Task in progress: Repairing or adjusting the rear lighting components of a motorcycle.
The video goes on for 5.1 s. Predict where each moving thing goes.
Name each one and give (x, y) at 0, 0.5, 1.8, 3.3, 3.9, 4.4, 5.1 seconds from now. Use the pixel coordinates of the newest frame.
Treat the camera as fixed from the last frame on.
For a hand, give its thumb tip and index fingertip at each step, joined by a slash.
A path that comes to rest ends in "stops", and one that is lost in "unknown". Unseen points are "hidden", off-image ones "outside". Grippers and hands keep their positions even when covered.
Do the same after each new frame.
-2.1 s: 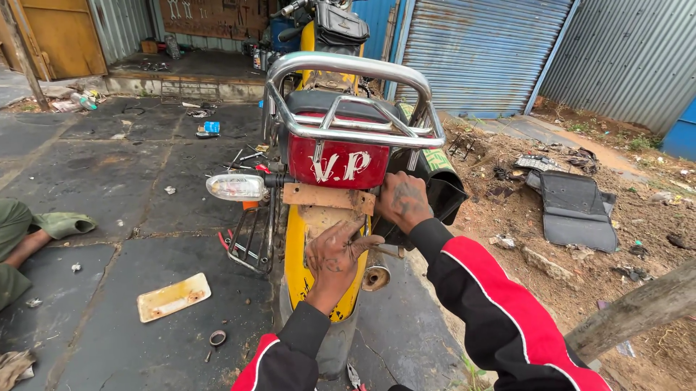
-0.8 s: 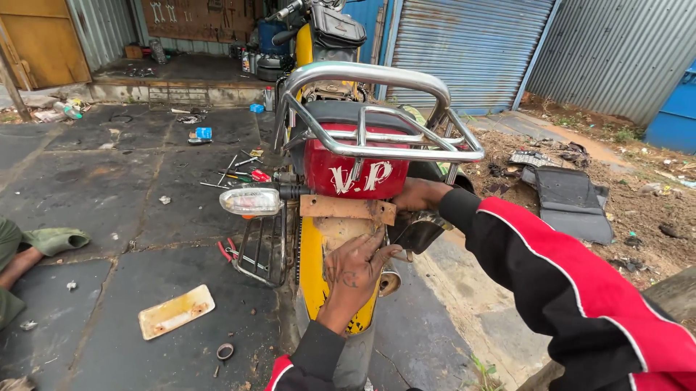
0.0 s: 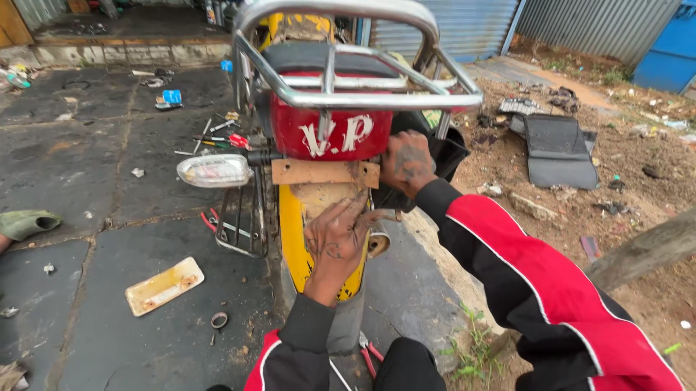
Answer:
turn signal with grey housing and clear lens: hidden (436, 172) (411, 159) stops
small dark metal wrench: hidden (388, 229) (448, 240) (425, 220) (413, 214) (427, 217) (395, 321)
left hand: (377, 216)/(366, 191) (382, 221)/(367, 200) (388, 209)/(354, 156) (353, 194)/(347, 156) (344, 194)/(336, 158) (349, 191)/(347, 150) (351, 186)/(352, 160)
right hand: (373, 159)/(382, 152) (374, 169)/(387, 158) (374, 224)/(376, 209) (363, 195)/(371, 189) (356, 200)/(368, 186) (366, 202)/(371, 195) (409, 353)/(414, 346)

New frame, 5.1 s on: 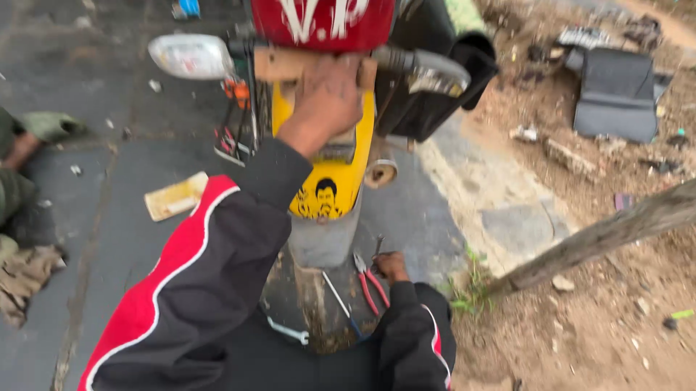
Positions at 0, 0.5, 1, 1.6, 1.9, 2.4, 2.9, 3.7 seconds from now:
red-handled pliers: (368, 278) (370, 261) (373, 241) (356, 153) (350, 157) (347, 147) (346, 153) (277, 124)
small dark metal wrench: (378, 247) (397, 296) hidden hidden hidden hidden hidden hidden
left hand: (353, 102)/(357, 70) (348, 87)/(360, 52) (350, 94)/(351, 42) (362, 172)/(343, 139) (353, 171)/(337, 136) (352, 160)/(337, 127) (335, 139)/(303, 105) (211, 83)/(291, 90)

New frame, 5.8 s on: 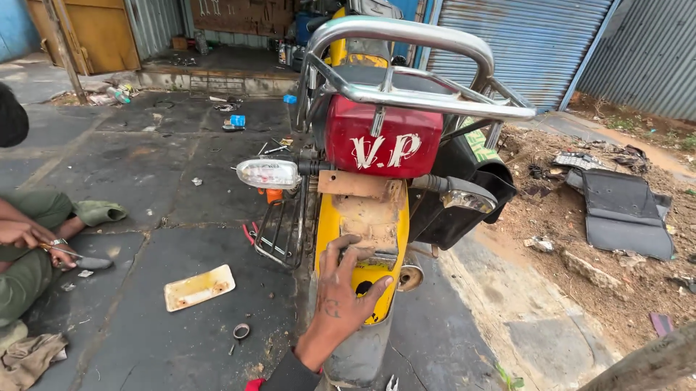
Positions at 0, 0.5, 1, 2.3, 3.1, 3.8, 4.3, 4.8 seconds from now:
small dark metal wrench: hidden hidden (434, 366) (400, 212) (401, 214) (429, 198) (407, 221) (403, 220)
left hand: (387, 279)/(368, 253) (386, 289)/(371, 259) (387, 287)/(376, 257) (401, 232)/(399, 209) (409, 237)/(398, 203) (405, 234)/(404, 210) (403, 233)/(403, 211) (406, 234)/(399, 210)

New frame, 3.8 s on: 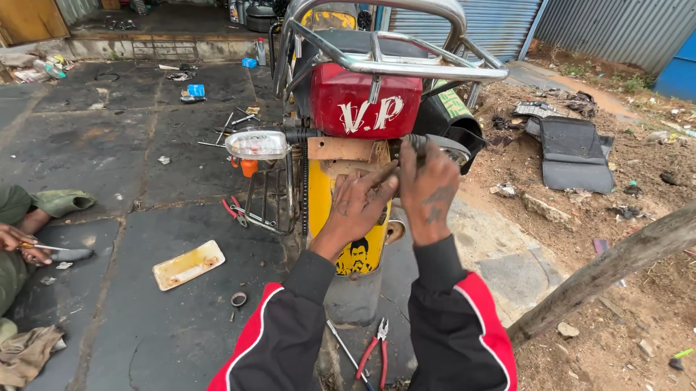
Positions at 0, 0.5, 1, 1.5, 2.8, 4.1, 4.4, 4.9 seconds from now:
small dark metal wrench: (414, 150) (393, 174) (389, 174) (396, 156) (387, 171) (390, 168) (411, 164) (390, 180)
left hand: (394, 185)/(390, 164) (392, 185)/(389, 165) (395, 186)/(385, 165) (390, 185)/(385, 163) (394, 189)/(383, 159) (395, 186)/(384, 162) (383, 176)/(385, 165) (389, 179)/(387, 184)
right hand: (404, 147)/(414, 163) (387, 204)/(391, 203) (385, 204)/(389, 204) (400, 163)/(406, 175) (385, 190)/(390, 194) (386, 186)/(393, 192) (405, 167)/(411, 176) (383, 202)/(389, 193)

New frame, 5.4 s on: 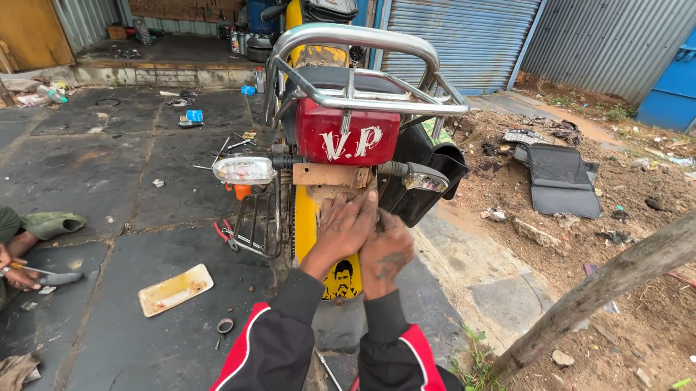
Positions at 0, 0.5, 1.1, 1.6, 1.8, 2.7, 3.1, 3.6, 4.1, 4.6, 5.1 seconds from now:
small dark metal wrench: (377, 195) (380, 204) (377, 199) (410, 173) (379, 199) (397, 177) (405, 167) (374, 209) (375, 201) (377, 192) hidden
right hand: (377, 205)/(383, 205) (379, 212)/(383, 212) (364, 222)/(371, 217) (397, 171)/(403, 181) (379, 206)/(384, 206) (365, 220)/(372, 215) (395, 161)/(402, 175) (365, 220)/(370, 212) (367, 216)/(373, 215) (373, 200)/(378, 204) (427, 245)/(425, 254)

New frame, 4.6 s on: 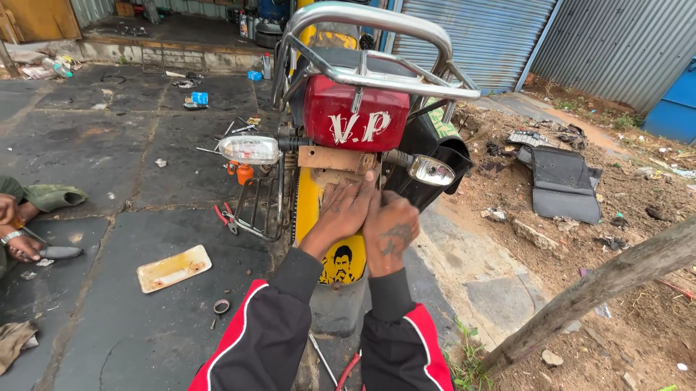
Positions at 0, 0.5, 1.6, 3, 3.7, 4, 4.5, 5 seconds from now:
turn signal with grey housing and clear lens: (424, 168) (424, 168) (436, 178) (464, 176) (452, 179) (447, 177) (453, 179) (444, 183)
left hand: (370, 180)/(373, 184) (386, 186)/(378, 178) (378, 153)/(380, 159) (386, 166)/(391, 162) (388, 166)/(391, 162) (387, 158)/(390, 165) stops
right hand: (375, 186)/(380, 191) (426, 234)/(424, 243) (435, 178)/(435, 160) (450, 175)/(464, 157) (444, 184)/(459, 153) (441, 183)/(451, 164) (446, 179)/(444, 164) (450, 169)/(448, 168)

